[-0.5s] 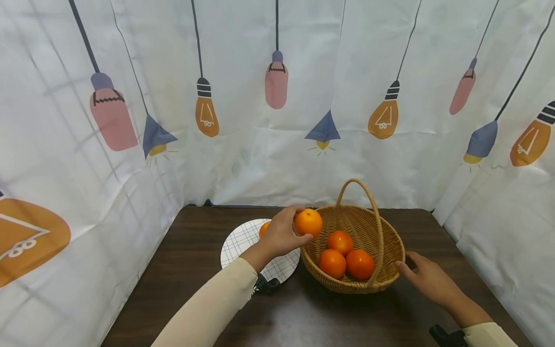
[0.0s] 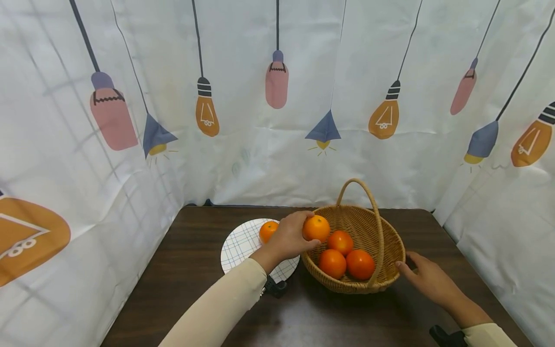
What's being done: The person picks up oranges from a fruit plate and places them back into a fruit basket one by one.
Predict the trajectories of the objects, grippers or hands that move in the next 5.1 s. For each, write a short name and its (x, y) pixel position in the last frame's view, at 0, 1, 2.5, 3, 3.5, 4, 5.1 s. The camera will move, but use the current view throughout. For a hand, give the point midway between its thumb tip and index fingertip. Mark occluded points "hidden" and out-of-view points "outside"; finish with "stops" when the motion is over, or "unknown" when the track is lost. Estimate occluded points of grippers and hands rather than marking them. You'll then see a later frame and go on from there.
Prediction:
orange: (317, 229) (325, 240) stops
orange: (269, 231) (269, 231) (269, 231) (272, 232) (272, 233) (274, 232) (301, 226)
left hand: (309, 229) (295, 227) (259, 231) (262, 232) (262, 234) (264, 233) (292, 224)

